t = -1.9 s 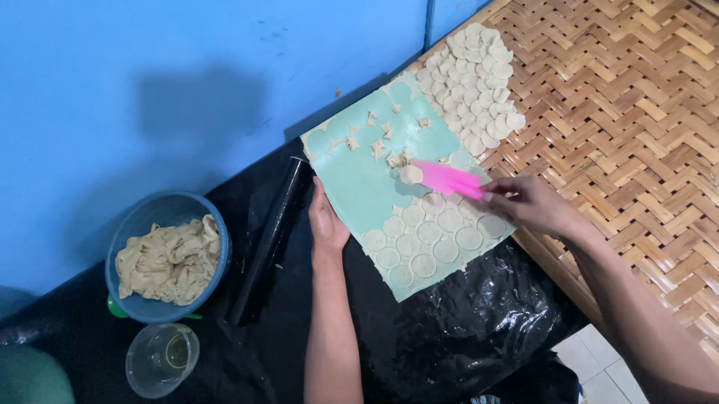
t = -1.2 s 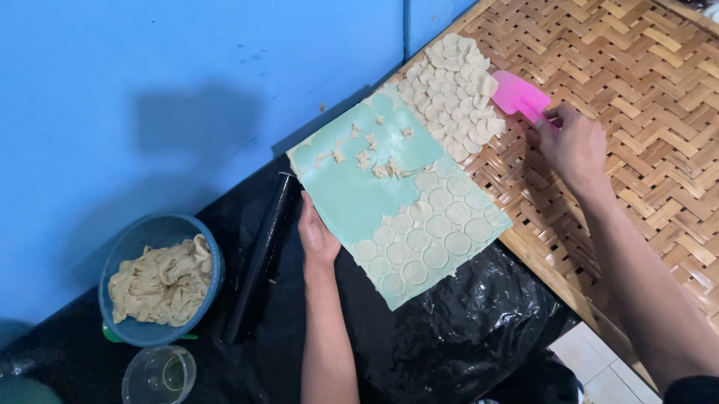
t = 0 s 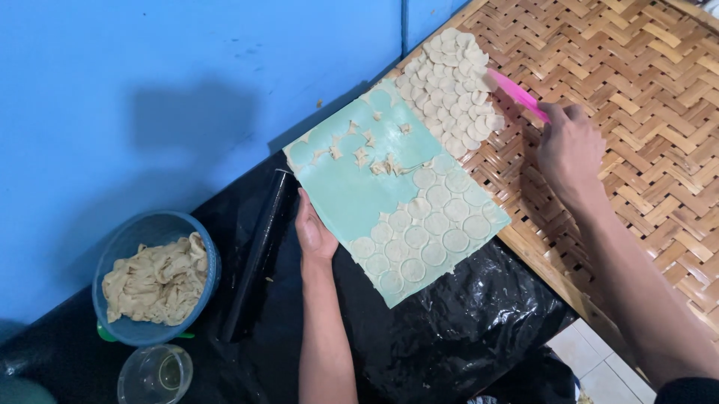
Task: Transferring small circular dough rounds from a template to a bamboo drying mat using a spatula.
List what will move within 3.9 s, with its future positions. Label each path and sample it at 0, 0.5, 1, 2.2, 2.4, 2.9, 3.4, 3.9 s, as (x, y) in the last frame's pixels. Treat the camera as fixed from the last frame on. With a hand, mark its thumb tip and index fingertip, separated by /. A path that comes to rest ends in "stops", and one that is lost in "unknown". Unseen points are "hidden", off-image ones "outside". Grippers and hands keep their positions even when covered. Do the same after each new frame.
pink spatula: (515, 92) (496, 154) (491, 183) (403, 165) (397, 164) (469, 192) (457, 200) (450, 202)
green template sheet: (394, 190) (393, 191) (382, 190) (371, 208) (372, 210) (370, 208) (364, 215) (359, 222)
left hand: (299, 190)/(319, 171) (291, 192)/(319, 172) (286, 194)/(311, 176) (277, 204)/(300, 189) (279, 204)/(300, 189) (275, 204)/(296, 189) (272, 213)/(289, 199) (265, 222)/(283, 207)
right hand: (548, 127)/(542, 107) (534, 189)/(533, 171) (528, 221)/(524, 203) (439, 193)/(437, 176) (432, 191)/(431, 177) (497, 219)/(502, 207) (485, 225)/(488, 217) (480, 224)/(482, 216)

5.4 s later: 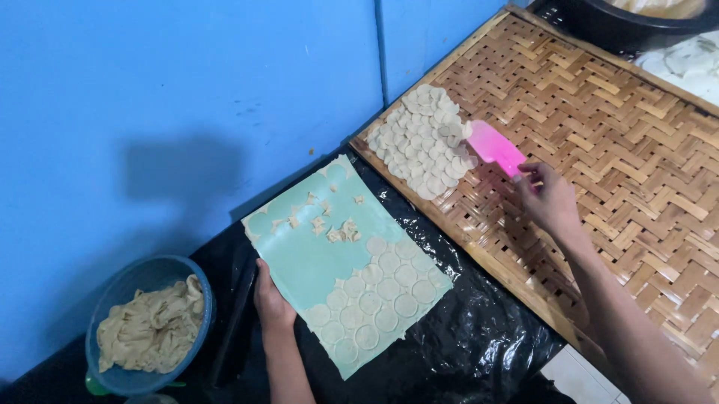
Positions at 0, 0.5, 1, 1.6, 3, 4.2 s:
pink spatula: (495, 148) (491, 129) (494, 118) (491, 120) (404, 239) (399, 220)
dough round: (464, 130) (462, 117) (463, 111) (457, 117) stops
dough round: (377, 246) (377, 246) (377, 246) (377, 246) (359, 240) (363, 218)
right hand: (517, 179)/(522, 171) (509, 148)/(517, 144) (516, 140)/(522, 129) (519, 137)/(517, 128) (434, 250)/(439, 241) (427, 242)/(427, 232)

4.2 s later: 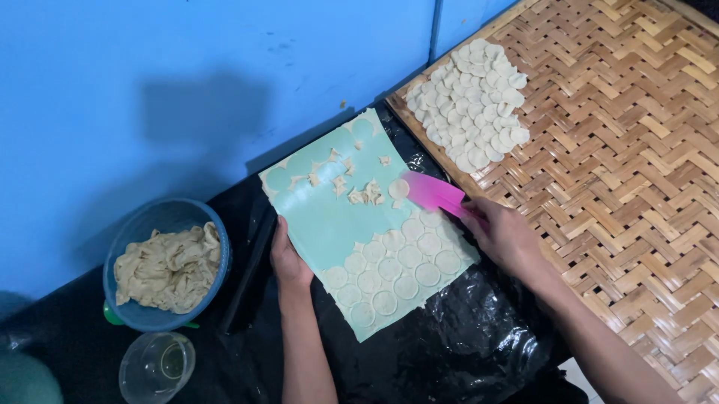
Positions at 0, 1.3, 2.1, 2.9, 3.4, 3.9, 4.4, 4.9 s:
pink spatula: (435, 194) (422, 204) (438, 199) (547, 128) (556, 125) (477, 199) (486, 218) (483, 223)
dough round: (399, 189) (394, 190) (400, 190) (518, 109) stops
right hand: (463, 222)/(463, 211) (466, 230)/(456, 212) (466, 219)/(469, 207) (567, 160)/(575, 150) (578, 160)/(581, 144) (513, 231)/(513, 214) (515, 249)/(523, 237) (515, 250)/(522, 242)

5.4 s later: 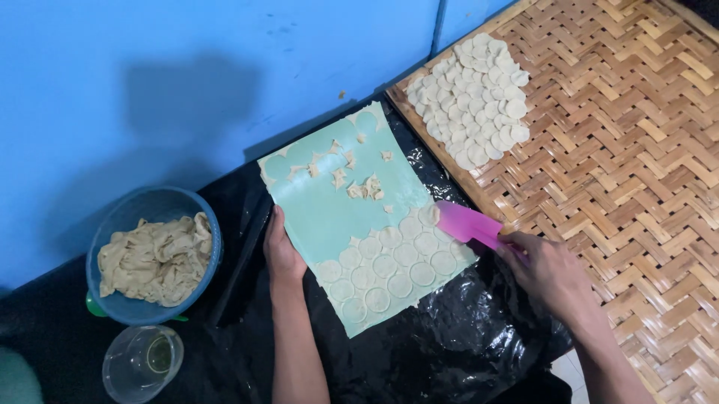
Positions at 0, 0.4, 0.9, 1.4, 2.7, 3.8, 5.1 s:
pink spatula: (469, 224) (460, 222) (562, 126) (554, 101) (477, 217) (471, 219) (525, 158)
green template sheet: (366, 217) (366, 217) (366, 217) (367, 219) (347, 184) (346, 192) (347, 193)
dough round: (429, 214) (425, 210) (533, 105) (525, 84) (525, 89) (525, 89) hidden
dough round: hidden hidden hidden (447, 217) (447, 217) (431, 208) (508, 129)
right hand: (500, 249)/(504, 239) (500, 249)/(500, 240) (577, 167)/(584, 158) (574, 132)/(578, 120) (513, 256)/(515, 237) (508, 245)/(504, 237) (554, 201)/(548, 191)

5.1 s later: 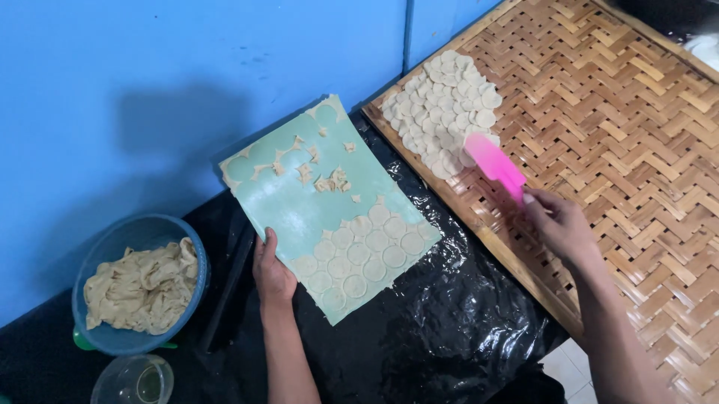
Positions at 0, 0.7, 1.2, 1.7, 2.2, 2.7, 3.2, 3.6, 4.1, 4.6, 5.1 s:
pink spatula: (497, 164) (523, 124) (524, 130) (462, 229) (471, 239) (467, 239) (458, 236) (459, 223) (446, 214) (359, 219) (418, 150)
dough round: (473, 138) (493, 105) hidden hidden hidden hidden hidden hidden hidden hidden hidden
dough round: hidden hidden hidden (423, 228) (423, 228) (422, 228) (422, 227) (405, 223) (405, 223) (417, 205) (429, 186)
right hand: (527, 203)/(521, 194) (544, 155)/(548, 149) (551, 169)/(560, 153) (499, 258)/(498, 241) (507, 266)/(508, 253) (502, 264)/(503, 253) (492, 261)/(492, 252) (499, 258)/(495, 246) (463, 253)/(479, 236) (405, 234)/(401, 222) (434, 192)/(437, 185)

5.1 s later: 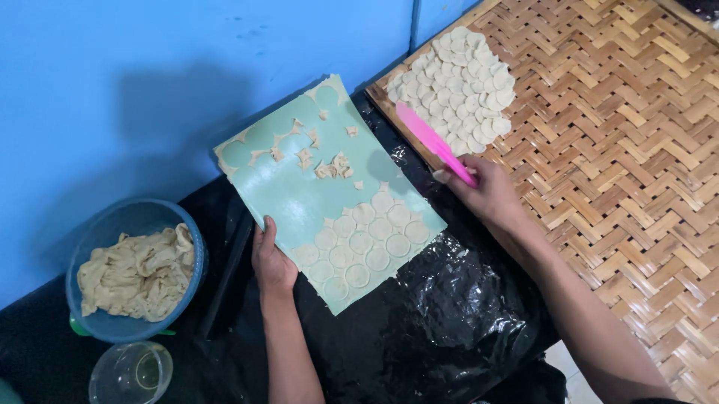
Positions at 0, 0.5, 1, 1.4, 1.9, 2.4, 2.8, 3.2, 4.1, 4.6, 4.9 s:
pink spatula: (428, 137) (512, 72) (515, 61) (515, 62) (510, 66) (529, 58) (427, 176) (412, 184) (400, 168) (411, 198) (407, 204)
dough round: (439, 175) (504, 121) (505, 112) stops
right hand: (444, 181)/(447, 173) (508, 119)/(513, 109) (507, 111)/(519, 107) (510, 111)/(521, 106) (514, 108)/(518, 109) (522, 99)/(529, 104) (468, 197)/(470, 184) (459, 204)/(451, 189) (435, 188)/(434, 177) (459, 213)/(454, 195) (451, 218)/(443, 202)

